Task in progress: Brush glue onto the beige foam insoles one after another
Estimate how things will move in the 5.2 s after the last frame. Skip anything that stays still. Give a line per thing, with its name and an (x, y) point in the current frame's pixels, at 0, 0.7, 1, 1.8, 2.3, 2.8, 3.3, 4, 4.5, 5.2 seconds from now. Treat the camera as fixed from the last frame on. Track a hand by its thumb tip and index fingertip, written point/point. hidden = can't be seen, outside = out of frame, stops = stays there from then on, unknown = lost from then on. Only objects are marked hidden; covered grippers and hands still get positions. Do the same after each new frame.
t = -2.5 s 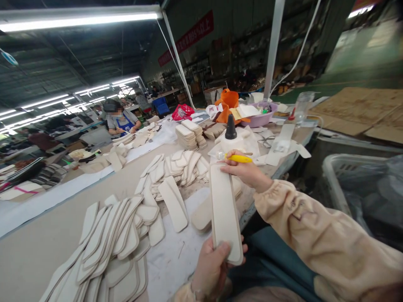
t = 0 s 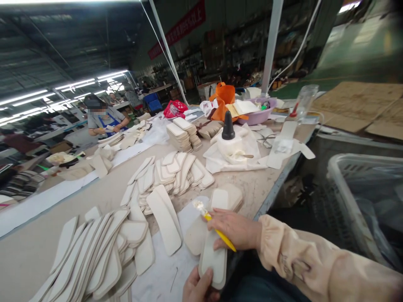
yellow glue brush: (216, 228) (246, 192) (247, 193) (252, 197) (251, 193) (247, 196) (206, 222) (243, 180) (208, 252) (248, 184)
layered white and beige insole: (216, 237) (214, 240) (95, 223) (54, 270) stops
left hand: (213, 267)/(214, 267) (201, 272)/(204, 266) (84, 227)/(83, 225) unknown
right hand: (214, 251)/(208, 233) (236, 199)/(232, 187) unknown

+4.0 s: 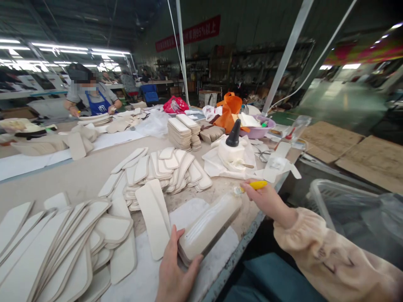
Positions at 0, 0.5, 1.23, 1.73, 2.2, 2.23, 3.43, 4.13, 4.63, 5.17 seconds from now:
yellow glue brush: (251, 187) (211, 259) (256, 191) (241, 226) (229, 217) (228, 214) (270, 217) (283, 216) (268, 198) (245, 193)
thin white insole layer: (154, 220) (154, 220) (154, 220) (154, 220) (154, 220) (154, 220) (155, 220) (144, 226) (217, 228) (212, 217)
left hand: (194, 252)/(174, 226) (194, 253)/(172, 227) (194, 253)/(175, 226) (195, 253)/(174, 225) (196, 254)/(175, 226) (196, 254)/(175, 226) (165, 254)/(158, 238) (141, 252)/(143, 244) (187, 239)/(186, 238) (185, 246)/(186, 251)
right hand: (242, 184)/(243, 191) (202, 257)/(205, 258) (247, 188)/(246, 195) (230, 223)/(229, 218) (221, 221)/(224, 221) (222, 219)/(225, 220) (268, 213)/(258, 212) (272, 211)/(266, 204) (259, 197)/(259, 189) (232, 196)/(240, 189)

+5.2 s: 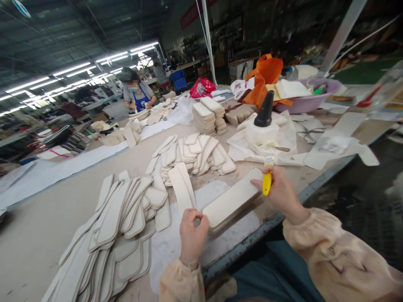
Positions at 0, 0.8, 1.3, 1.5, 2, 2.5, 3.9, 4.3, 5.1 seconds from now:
yellow glue brush: (268, 178) (259, 180) (259, 182) (261, 182) (263, 180) (237, 204) (300, 186) (319, 182) (311, 182)
beige foam insole: (234, 209) (234, 209) (234, 209) (234, 209) (234, 209) (234, 209) (234, 204) (290, 238) (292, 241)
thin white insole layer: (232, 199) (229, 201) (227, 202) (228, 203) (227, 202) (226, 204) (230, 201) (283, 235) (287, 238)
left hand: (203, 217)/(204, 221) (200, 216)/(199, 214) (206, 216)/(200, 211) (206, 216)/(200, 211) (208, 216)/(200, 215) (208, 215)/(200, 216) (201, 211)/(198, 204) unknown
right hand: (252, 180)/(262, 174) (247, 183)/(255, 177) (247, 184)/(253, 178) (250, 183)/(254, 176) (256, 181)/(256, 174) (228, 216)/(231, 203) (279, 184)/(289, 183) (297, 180)/(306, 180) (290, 181)/(301, 179)

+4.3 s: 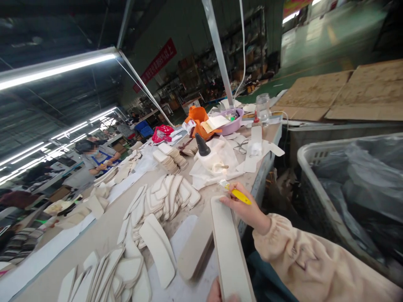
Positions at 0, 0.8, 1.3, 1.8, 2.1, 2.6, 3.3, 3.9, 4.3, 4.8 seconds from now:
yellow glue brush: (237, 193) (234, 195) (235, 196) (235, 197) (234, 198) (222, 201) (202, 225) (221, 197) (221, 202) (225, 205)
beige foam insole: (230, 253) (233, 254) (233, 250) (231, 250) (229, 253) (216, 261) (202, 262) (107, 288) outside outside
thin white insole layer: (230, 252) (231, 252) (230, 250) (228, 249) (227, 252) (214, 261) (199, 262) (105, 287) outside outside
right hand: (223, 199)/(231, 194) (222, 200)/(229, 195) (222, 202)/(230, 195) (222, 201)/(229, 196) (221, 202)/(228, 198) (212, 206)/(217, 199) (197, 245)/(197, 227) (212, 209)/(216, 193) (212, 210)/(217, 196) (216, 206)/(216, 202)

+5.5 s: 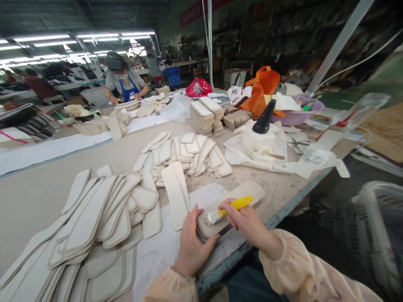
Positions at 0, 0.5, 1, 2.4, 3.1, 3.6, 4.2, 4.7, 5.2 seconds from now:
yellow glue brush: (231, 208) (275, 181) (226, 240) (242, 232) (248, 219) (244, 208) (248, 211) (257, 226) (309, 205)
left hand: (212, 234)/(196, 206) (213, 231)/(198, 206) (212, 232)/(196, 208) (215, 234)/(198, 208) (215, 235)/(197, 207) (216, 235)/(198, 207) (214, 233)/(195, 206) (214, 234)/(198, 209) (186, 228)/(182, 215)
right hand: (224, 203)/(222, 212) (267, 178)/(264, 179) (217, 238)/(217, 239) (230, 232)/(226, 235) (240, 217)/(239, 215) (233, 203)/(234, 217) (243, 205)/(245, 220) (249, 222)/(244, 217) (298, 197)/(288, 195)

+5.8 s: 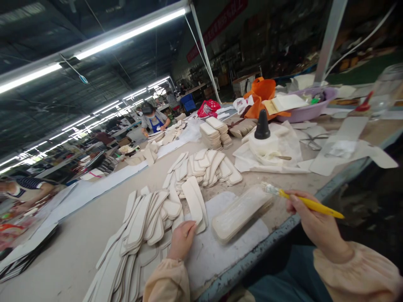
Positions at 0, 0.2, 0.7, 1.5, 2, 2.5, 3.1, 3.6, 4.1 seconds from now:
yellow glue brush: (303, 201) (302, 200) (298, 187) (272, 184) (269, 187) (271, 188) (270, 188) (234, 218) (275, 191)
thin white insole layer: (193, 204) (184, 205) (243, 194) (241, 207) (240, 210) stops
left hand: (195, 225)/(196, 223) (179, 217)/(180, 213) (207, 218)/(204, 215) (218, 225)/(216, 234) (218, 226)/(215, 230) (219, 224)/(213, 220) stops
right hand: (292, 197)/(288, 194) (290, 199)/(287, 191) (297, 181)/(287, 181) (259, 186)/(266, 182) (258, 189)/(263, 185) (263, 188)/(264, 186) (263, 189)/(263, 187) (229, 235)/(230, 220) (265, 194)/(267, 189)

